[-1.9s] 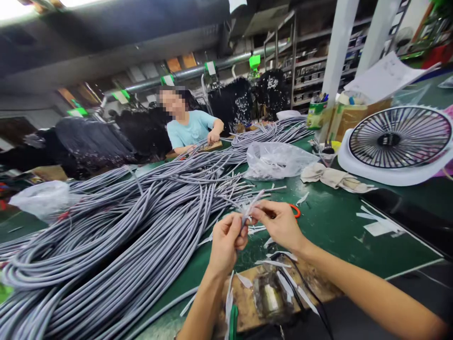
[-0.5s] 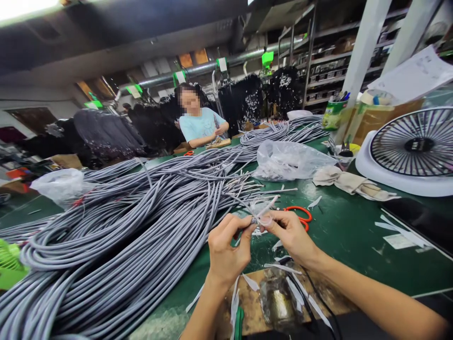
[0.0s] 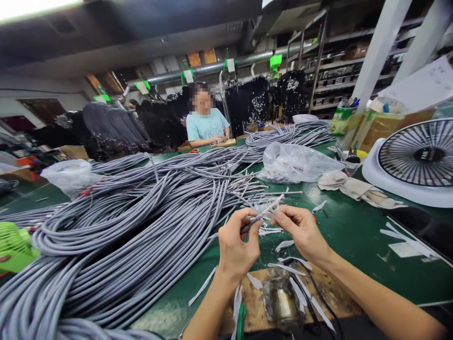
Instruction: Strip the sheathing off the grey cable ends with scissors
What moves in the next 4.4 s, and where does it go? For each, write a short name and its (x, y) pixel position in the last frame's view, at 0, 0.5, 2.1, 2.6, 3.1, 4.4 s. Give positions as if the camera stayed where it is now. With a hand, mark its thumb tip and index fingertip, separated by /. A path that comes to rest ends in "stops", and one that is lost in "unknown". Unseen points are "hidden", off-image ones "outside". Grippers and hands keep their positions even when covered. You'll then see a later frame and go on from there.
grey cable: (255, 220) (262, 217) (253, 226) (264, 212) (254, 211) (265, 218)
left hand: (258, 222)/(258, 217) (260, 224)/(268, 214) (262, 238)/(263, 254) (263, 218)/(262, 206) (255, 209)/(258, 207) (261, 209)/(268, 215)

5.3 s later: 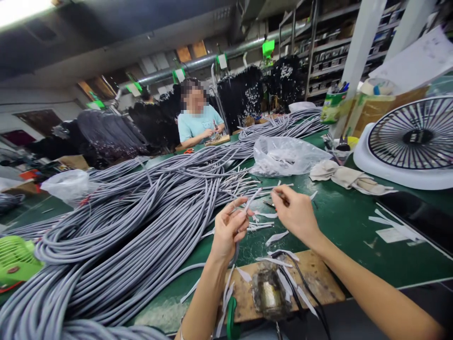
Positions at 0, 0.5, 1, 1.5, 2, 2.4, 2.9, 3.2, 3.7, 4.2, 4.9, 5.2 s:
grey cable: (244, 210) (251, 222) (267, 203) (266, 210) (264, 211) (260, 207) (256, 205) (253, 205) (254, 207) (268, 212) (260, 209) (256, 213)
left hand: (249, 214)/(247, 202) (263, 226)/(256, 233) (273, 206)/(276, 191) (268, 212)/(274, 214) (265, 218)/(272, 217) (259, 211)/(266, 208) (258, 211)/(263, 206) (253, 210)/(259, 203) (254, 211)/(259, 203) (269, 220)/(274, 214) (259, 214)/(266, 215) (259, 217)/(265, 212)
right hand: (268, 197)/(265, 200) (271, 196)/(267, 202) (280, 194)/(273, 193) (270, 201)/(270, 203) (266, 207)/(279, 216) (267, 201)/(276, 215) (272, 197)/(273, 210) (261, 213)/(266, 231) (263, 211)/(272, 233) unknown

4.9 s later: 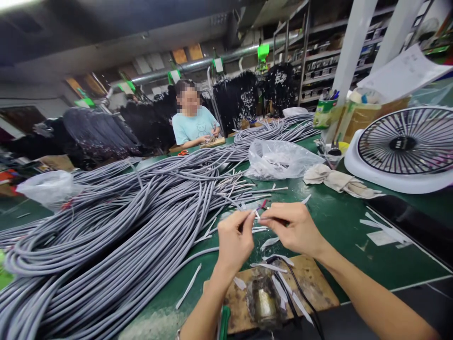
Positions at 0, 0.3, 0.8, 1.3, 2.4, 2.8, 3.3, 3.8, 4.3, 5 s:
orange-handled scissors: (281, 215) (281, 215) (281, 215) hidden (266, 226) (272, 215) (271, 210) (276, 213) (274, 207) (265, 226)
grey cable: (255, 213) (251, 218) (264, 221) (232, 208) (238, 215) (250, 214) (252, 210) (246, 218) (244, 217) (238, 215)
left hand: (254, 218)/(261, 219) (254, 221)/(260, 216) (261, 229)/(270, 219) (237, 202)/(241, 196) (244, 221)/(237, 234) (256, 216)/(253, 202) (257, 212)/(258, 203) (249, 208)/(250, 215) (247, 209)/(243, 210) (237, 223)/(241, 232)
right hand: (262, 215)/(262, 224) (272, 202)/(277, 212) (273, 192)/(278, 203) (257, 229)/(260, 233) (254, 224)/(266, 226) (255, 217)/(266, 216) (258, 213)/(266, 211) (257, 210)/(270, 212) (257, 208)/(268, 209) (257, 221)/(261, 221)

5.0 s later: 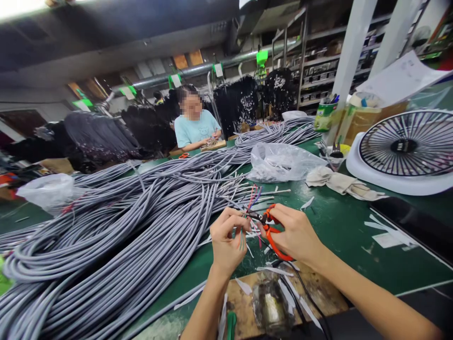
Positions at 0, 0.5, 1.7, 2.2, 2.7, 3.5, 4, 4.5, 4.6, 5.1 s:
orange-handled scissors: (271, 229) (272, 230) (287, 212) stops
grey cable: (244, 217) (243, 215) (191, 250) hidden hidden hidden hidden hidden hidden hidden
grey cable: hidden hidden hidden hidden hidden (260, 210) (256, 212) (252, 214) (253, 214) (256, 217)
left hand: (243, 226)/(248, 235) (252, 217)/(238, 212) (205, 247)/(203, 245) unknown
right hand: (263, 224)/(267, 224) (268, 221)/(275, 230) (256, 225)/(256, 228) (256, 227)/(256, 227) (269, 226)/(268, 226) (274, 193)/(272, 197) (268, 202)/(269, 198) (265, 216)/(261, 214) (265, 216)/(261, 213) (267, 217)/(267, 227)

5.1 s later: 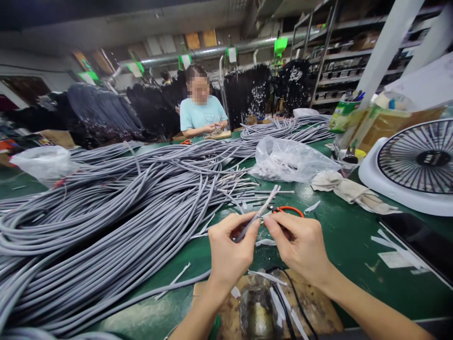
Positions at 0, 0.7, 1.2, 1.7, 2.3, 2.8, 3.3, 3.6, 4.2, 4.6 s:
grey cable: (255, 218) (243, 209) (253, 215) (257, 217) (250, 210) (254, 213) (241, 207) (248, 212) (254, 216) (251, 217)
left hand: (259, 222)/(261, 215) (248, 210)/(248, 208) (257, 221)/(258, 215) (259, 223)/(260, 216) (251, 215)/(253, 212) (256, 222)/(258, 215) (243, 207)/(248, 209) (251, 212)/(257, 219) (255, 219)/(259, 217) (252, 221)/(257, 213)
right hand: (268, 221)/(266, 231) (267, 225)/(263, 231) (268, 217)/(265, 225) (266, 217)/(263, 231) (269, 214)/(268, 223) (268, 216)/(268, 226) (251, 252)/(250, 259) (262, 214)/(263, 230) (262, 219)/(258, 226) (260, 225)/(255, 225)

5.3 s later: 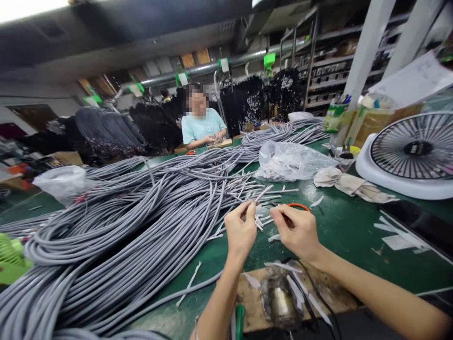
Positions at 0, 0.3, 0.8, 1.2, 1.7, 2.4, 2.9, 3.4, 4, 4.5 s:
grey cable: (253, 203) (260, 204) (261, 205) (262, 206) (262, 208) (261, 210) (271, 210) (263, 206) (260, 212) (260, 212)
left hand: (254, 202)/(259, 202) (259, 204)/(265, 206) (260, 206)/(266, 210) (262, 207)/(268, 214) (262, 205)/(266, 214) (261, 205)/(262, 217) (266, 200)/(270, 210) (260, 203)/(263, 195) (261, 217)/(263, 211) (262, 217)/(263, 213)
right hand: (270, 217)/(269, 227) (271, 206)/(272, 217) (272, 207)/(272, 216) (270, 209)/(272, 220) (271, 219)/(269, 223) (266, 223)/(264, 228) (271, 230)/(269, 234) (266, 210)/(265, 205) (273, 201)/(271, 207) (273, 208)/(273, 224)

